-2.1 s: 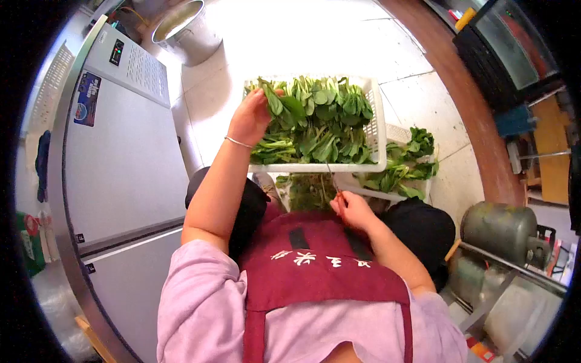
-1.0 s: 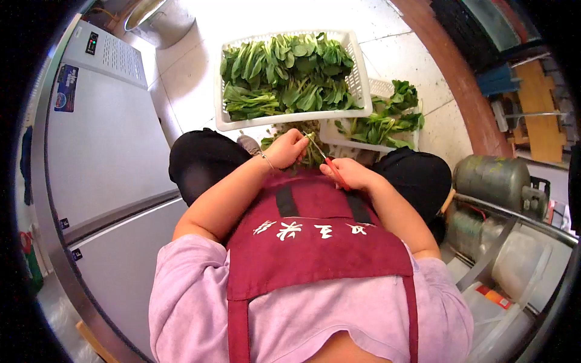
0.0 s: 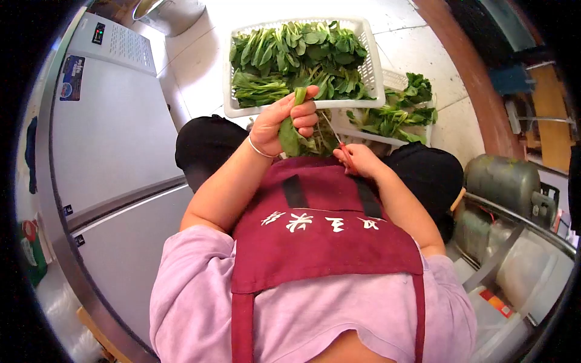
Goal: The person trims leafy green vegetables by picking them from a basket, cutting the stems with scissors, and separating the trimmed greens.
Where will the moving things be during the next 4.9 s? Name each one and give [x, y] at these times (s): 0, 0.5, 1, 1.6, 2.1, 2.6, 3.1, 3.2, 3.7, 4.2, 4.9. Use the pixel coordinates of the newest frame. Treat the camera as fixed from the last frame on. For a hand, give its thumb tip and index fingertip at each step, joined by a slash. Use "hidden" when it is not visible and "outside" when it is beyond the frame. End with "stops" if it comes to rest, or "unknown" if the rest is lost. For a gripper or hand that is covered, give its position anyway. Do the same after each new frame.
red-handled scissors: [342, 147] [341, 148] [346, 138] [342, 138] [340, 137] [335, 135] [335, 137] [335, 137] [336, 138] [352, 132] [343, 147]
leafy bok choy: [291, 123] [290, 119] [309, 112] [294, 100] [251, 24] hidden hidden hidden hidden hidden hidden
leafy bok choy: hidden hidden hidden hidden hidden hidden hidden [282, 35] [273, 42] [299, 103] [311, 107]
left hand: [295, 98]/[319, 88] [295, 89]/[316, 83] [305, 119]/[309, 109] [292, 107]/[293, 101] [253, 27]/[248, 24] [247, 41]/[241, 40] [284, 33]/[279, 34] [282, 31]/[277, 32] [264, 27]/[281, 29] [298, 86]/[310, 89] [314, 111]/[315, 105]
right hand: [333, 151]/[342, 162] [333, 153]/[343, 163] [338, 141]/[349, 154] [335, 145]/[346, 153] [335, 144]/[344, 152] [329, 142]/[339, 149] [330, 144]/[340, 150] [330, 144]/[340, 151] [330, 146]/[340, 151] [341, 135]/[341, 144] [340, 151]/[335, 167]

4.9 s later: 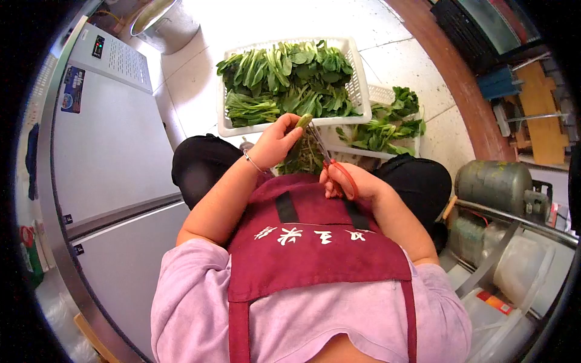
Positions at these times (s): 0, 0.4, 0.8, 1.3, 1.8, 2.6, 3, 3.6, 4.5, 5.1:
leafy bok choy: [300, 125] [302, 127] [303, 129] [312, 145] [304, 151] [253, 48] hidden hidden hidden hidden
leafy bok choy: hidden hidden hidden hidden hidden hidden [272, 62] [255, 60] [302, 123] [306, 144]
left hand: [302, 130]/[303, 124] [302, 132]/[300, 125] [304, 133]/[305, 133] [309, 149]/[303, 150] [303, 152]/[298, 157] [259, 52]/[250, 52] [276, 60]/[264, 60] [251, 46]/[258, 49] [301, 131]/[294, 122] [300, 154]/[294, 147]
right hand: [327, 166]/[324, 182] [322, 170]/[330, 178] [321, 171]/[330, 182] [319, 167]/[326, 183] [315, 170]/[327, 186] [315, 168]/[327, 175] [315, 162]/[325, 168] [315, 165]/[325, 169] [321, 167]/[325, 170] [319, 169]/[326, 183]

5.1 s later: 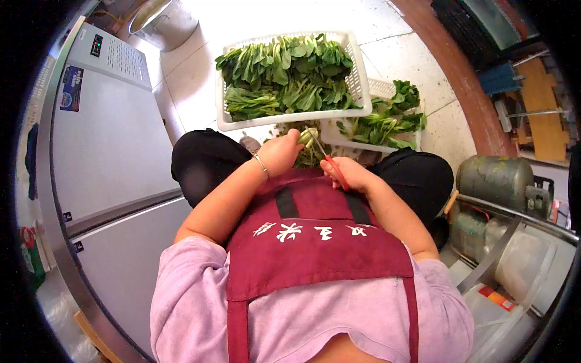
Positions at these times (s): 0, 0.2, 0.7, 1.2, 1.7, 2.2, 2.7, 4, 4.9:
leafy bok choy: [306, 137] [302, 139] [288, 131] [265, 78] [269, 80] hidden hidden hidden hidden
left hand: [300, 147]/[293, 140] [298, 149]/[291, 143] [285, 138]/[277, 133] [270, 79]/[262, 79] [262, 86]/[262, 79] [235, 57]/[237, 55] [263, 81]/[257, 77] [271, 59]/[268, 58] [262, 46]/[265, 44]
right hand: [319, 162]/[326, 176] [318, 164]/[328, 179] [318, 165]/[331, 167] [319, 166]/[332, 170] [319, 165]/[329, 168] [317, 165]/[328, 168] [317, 162]/[328, 166] [318, 160]/[328, 165] [315, 157]/[324, 162]

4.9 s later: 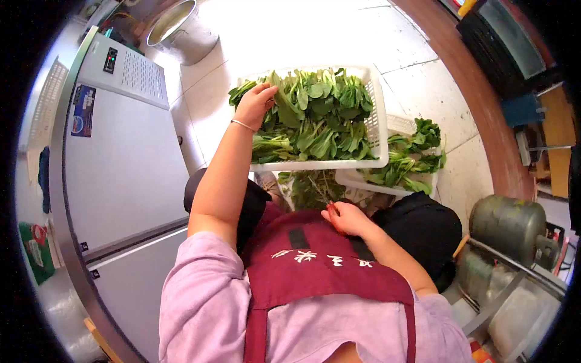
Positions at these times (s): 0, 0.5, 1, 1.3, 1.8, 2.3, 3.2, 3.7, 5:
red-handled scissors: [330, 206] [335, 208] [334, 223] [331, 227] [332, 226] [336, 225] [339, 217] [337, 212] [335, 209]
leafy bok choy: [284, 103] [267, 155] [287, 182] [292, 203] [302, 187] [312, 204] [303, 187] [276, 119] hidden
left hand: [274, 89]/[278, 85] [252, 133]/[273, 132] [284, 188]/[294, 170] [287, 194]/[307, 186] [302, 197]/[300, 184] [306, 212]/[304, 204] [300, 188]/[306, 181] [272, 116]/[279, 121] [291, 137]/[291, 133]
right hand: [323, 213]/[332, 215] [324, 213]/[331, 215] [323, 232]/[326, 233] [320, 234]/[323, 234] [321, 236]/[329, 236] [323, 234]/[330, 235] [331, 225]/[345, 231] [329, 218]/[341, 226] [327, 218]/[338, 221]

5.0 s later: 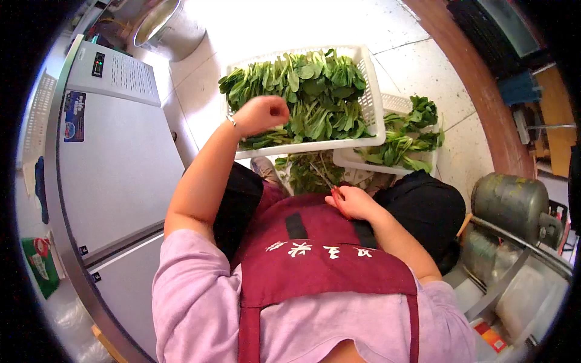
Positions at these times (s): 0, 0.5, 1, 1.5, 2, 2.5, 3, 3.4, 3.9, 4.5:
red-handled scissors: [334, 190] [336, 191] [335, 187] [333, 189] [335, 188] [336, 202] [335, 205] [337, 206] [337, 192] [334, 187]
leafy bok choy: hidden hidden [294, 70] [287, 74] [272, 113] [296, 181] [301, 192] [306, 191] [281, 95] hidden
left hand: [284, 119]/[284, 115] [292, 73]/[289, 76] [299, 59]/[284, 66] [276, 60]/[284, 62] [262, 92]/[281, 92] [304, 173]/[313, 178] [310, 189]/[314, 196] [313, 191]/[314, 199] [287, 97]/[289, 105] [297, 61]/[286, 66]
right hand: [326, 200]/[338, 202] [330, 199]/[343, 202] [329, 197]/[338, 198] [327, 198]/[336, 200] [329, 197]/[338, 200] [323, 216]/[335, 204] [324, 213]/[341, 221] [330, 212]/[345, 218] [329, 201]/[344, 205] [327, 199]/[337, 198]

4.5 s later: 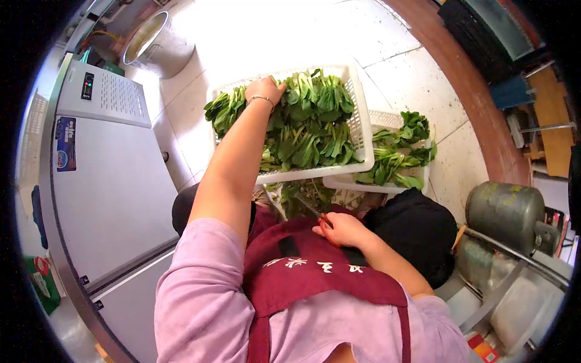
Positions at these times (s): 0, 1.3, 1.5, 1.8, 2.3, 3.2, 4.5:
red-handled scissors: [321, 217] [317, 235] [317, 233] [319, 233] [321, 224] [471, 161] [436, 156]
leafy bok choy: hidden [301, 212] [298, 213] [297, 210] [271, 126] hidden hidden
left hand: [282, 85]/[272, 89] [299, 211]/[300, 219] [299, 212]/[298, 219] [300, 212]/[297, 218] [270, 124]/[272, 129] [321, 196]/[322, 194] [337, 197]/[335, 196]
right hand: [314, 229]/[325, 227] [304, 246]/[317, 238] [308, 243]/[322, 243] [311, 243]/[329, 246] [314, 236]/[330, 236] [465, 156]/[458, 163] [433, 157]/[432, 162]

